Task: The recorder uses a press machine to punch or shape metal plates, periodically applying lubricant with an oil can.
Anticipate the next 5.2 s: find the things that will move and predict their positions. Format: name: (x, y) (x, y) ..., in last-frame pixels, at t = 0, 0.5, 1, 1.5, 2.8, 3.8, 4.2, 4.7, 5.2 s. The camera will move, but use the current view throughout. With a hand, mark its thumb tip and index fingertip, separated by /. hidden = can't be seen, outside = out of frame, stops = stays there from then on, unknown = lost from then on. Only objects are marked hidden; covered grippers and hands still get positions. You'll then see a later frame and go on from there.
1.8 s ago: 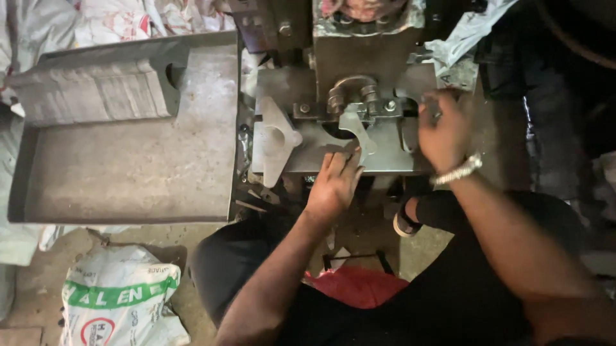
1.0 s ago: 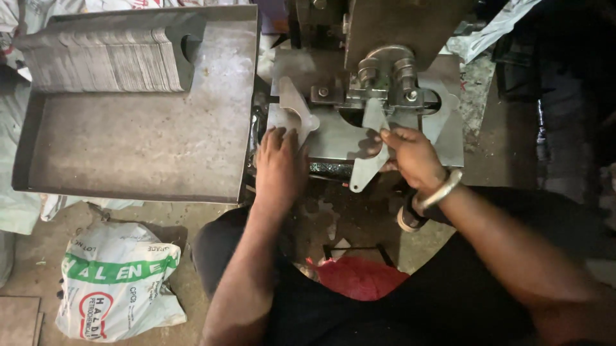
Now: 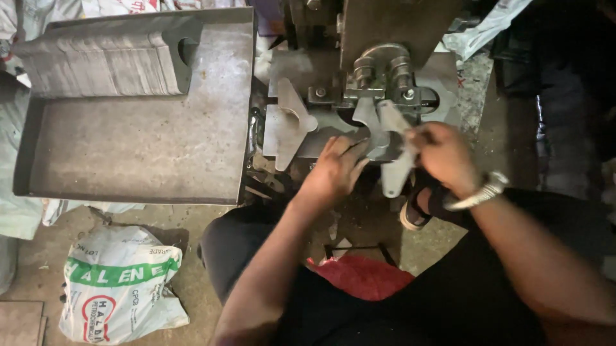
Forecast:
grey notched metal plate: (402, 149) (443, 102) (440, 103) (440, 103) hidden hidden hidden hidden hidden
grey notched metal plate: (373, 133) (376, 129) (372, 120) (367, 159) (442, 125) (442, 103) stops
grey notched metal plate: (299, 123) (299, 123) (299, 123) (299, 123) (368, 123) (369, 120) (376, 144) (369, 141) (389, 149)
grey notched metal plate: hidden hidden hidden hidden (297, 119) (297, 119) (297, 119) (297, 119) (366, 134)
left hand: (367, 164)/(368, 142) (374, 159)/(372, 138) (376, 163)/(374, 140) (323, 154)/(311, 130) (371, 160)/(370, 141) (371, 164)/(369, 145) (308, 150)/(298, 123) (297, 156)/(292, 131) (357, 172)/(361, 153)
right hand: (408, 133)/(408, 138) (443, 92)/(451, 88) (394, 153)/(383, 126) (376, 156)/(370, 159) (448, 119)/(449, 119) (383, 161)/(371, 139) (383, 138)/(375, 144) (374, 124)/(368, 130) (400, 134)/(396, 135)

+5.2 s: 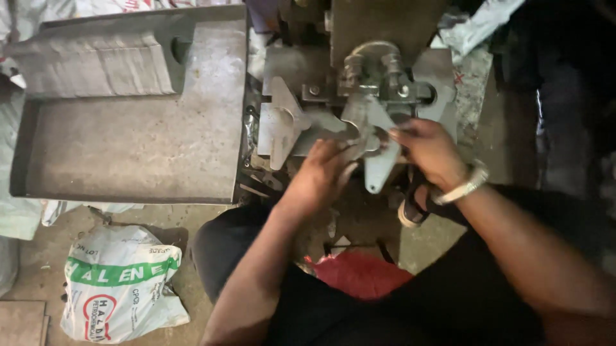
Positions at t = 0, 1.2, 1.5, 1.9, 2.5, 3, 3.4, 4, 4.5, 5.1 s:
grey notched metal plate: (382, 144) (440, 95) (440, 95) (440, 95) (440, 95) hidden hidden hidden hidden hidden
grey notched metal plate: (358, 130) (361, 117) (364, 166) (364, 132) (369, 135) (442, 97) stops
grey notched metal plate: (293, 122) (293, 122) (293, 122) (293, 122) (347, 133) (362, 118) (362, 119) (353, 168) (360, 136) (370, 133)
grey notched metal plate: hidden hidden hidden hidden (288, 118) (288, 118) (288, 118) (288, 118) (288, 118) (352, 132)
left hand: (350, 168)/(354, 148) (369, 163)/(367, 144) (322, 153)/(314, 126) (288, 150)/(284, 130) (340, 164)/(341, 144) (366, 162)/(366, 145) (366, 159)/(368, 140) (343, 167)/(334, 141) (289, 149)/(282, 129) (342, 168)/(339, 152)
right hand: (394, 129)/(390, 130) (382, 159)/(370, 133) (373, 160)/(368, 156) (368, 114)/(366, 124) (378, 123)/(374, 126) (452, 87)/(452, 89) (436, 92)/(448, 81) (381, 167)/(372, 155) (369, 115)/(364, 127) (378, 124)/(373, 128)

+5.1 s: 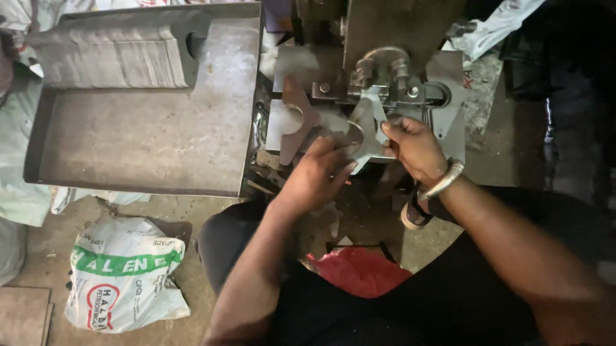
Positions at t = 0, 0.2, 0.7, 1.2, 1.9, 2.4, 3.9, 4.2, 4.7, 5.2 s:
grey notched metal plate: (381, 133) (406, 146) (454, 100) (451, 95) (451, 95) (451, 95) hidden hidden hidden hidden
grey notched metal plate: (364, 130) (378, 130) (380, 118) (380, 121) (376, 158) (371, 134) (449, 96) stops
rusty notched metal plate: (302, 117) (302, 117) (302, 117) (302, 117) (302, 117) (302, 117) (382, 125) (383, 126) (376, 168) (373, 139)
left hand: (352, 165)/(350, 149) (369, 160)/(370, 140) (377, 160)/(376, 143) (380, 159)/(376, 137) (360, 169)/(353, 145) (300, 144)/(297, 128) (379, 158)/(378, 138) (379, 161)/(379, 136) (322, 153)/(313, 120) (301, 146)/(297, 131)
right hand: (388, 125)/(384, 129) (422, 133)/(419, 136) (460, 87)/(466, 81) (420, 131)/(448, 97) (391, 175)/(377, 162) (379, 117)/(375, 125) (451, 92)/(464, 86) (420, 129)/(420, 114) (381, 162)/(377, 157) (378, 116)/(373, 128)

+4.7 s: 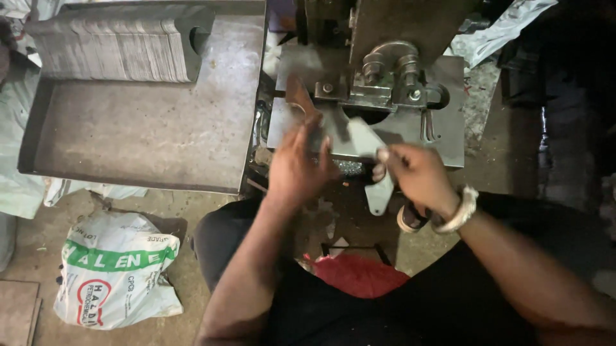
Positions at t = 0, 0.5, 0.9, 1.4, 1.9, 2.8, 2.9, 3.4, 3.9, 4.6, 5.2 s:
rusty notched metal plate: (376, 165) (373, 137) (375, 138) (462, 114) (450, 103) (450, 103) (450, 103) (450, 103) hidden hidden hidden
rusty notched metal plate: (302, 102) (302, 102) (356, 126) (384, 124) (383, 122) (375, 163) (380, 146) (372, 138) (439, 132) hidden hidden
grey notched metal plate: hidden hidden (307, 112) (307, 112) (307, 112) (307, 112) (307, 112) (304, 109) (377, 121) (378, 124) (373, 142)
left hand: (324, 149)/(316, 116) (302, 142)/(299, 127) (342, 155)/(345, 134) (377, 157)/(380, 133) (376, 159)/(379, 139) (316, 141)/(310, 116) (305, 143)/(294, 124) (301, 143)/(300, 122) (378, 156)/(377, 133) (372, 167)/(378, 150) (363, 153)/(356, 141)
right hand: (381, 160)/(377, 155) (378, 114)/(373, 126) (385, 122)/(380, 129) (479, 103)/(477, 100) (451, 105)/(478, 92) (378, 164)/(372, 163) (384, 138)/(374, 143) (379, 118)/(371, 126) (448, 127)/(447, 127) (454, 103)/(461, 99) unknown

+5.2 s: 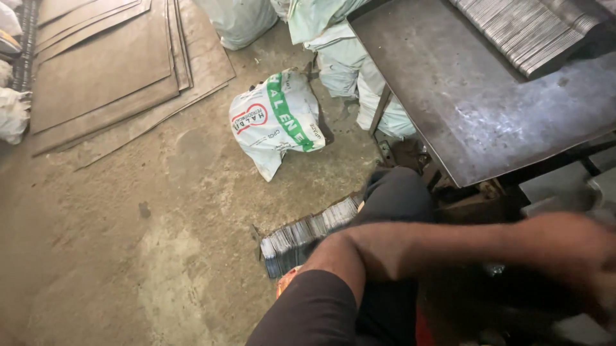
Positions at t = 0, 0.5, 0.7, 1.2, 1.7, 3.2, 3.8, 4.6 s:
grey notched metal plate: outside (605, 291) outside outside outside outside outside hidden
grey notched metal plate: (600, 194) (600, 194) (600, 194) outside outside outside outside outside
left hand: (605, 284)/(607, 268) (547, 220)/(559, 210) (540, 214)/(562, 204) outside outside (568, 221)/(587, 199) (576, 213)/(606, 202) outside

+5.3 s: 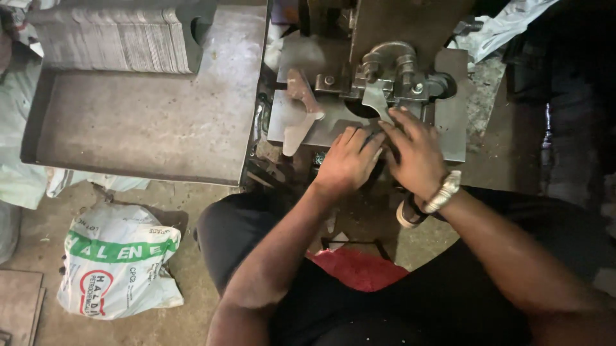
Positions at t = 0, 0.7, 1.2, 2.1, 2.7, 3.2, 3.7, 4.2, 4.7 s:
grey notched metal plate: (378, 108) (372, 125) (374, 128) (456, 92) (458, 88) (458, 88) (458, 88) (458, 88) hidden
rust-spotted notched metal plate: (306, 111) (306, 111) (325, 102) (381, 106) (376, 112) (376, 129) (373, 127) (416, 133) (457, 98)
rust-spotted notched metal plate: hidden hidden (305, 97) (305, 97) (305, 97) (305, 97) (304, 92) (379, 113) (388, 106)
left hand: (378, 154)/(381, 133) (302, 141)/(295, 118) (325, 138)/(323, 117) (369, 153)/(378, 135) (380, 156)/(378, 131) (305, 136)/(292, 116) (304, 133)/(304, 110) (370, 154)/(373, 133) (375, 152)/(377, 126)
right hand: (391, 150)/(384, 123) (383, 111)/(378, 117) (382, 110)/(377, 117) (467, 75)/(469, 68) (387, 153)/(378, 129) (382, 113)/(373, 120) (380, 109)/(370, 116) (427, 130)/(427, 126) (467, 74)/(473, 70)

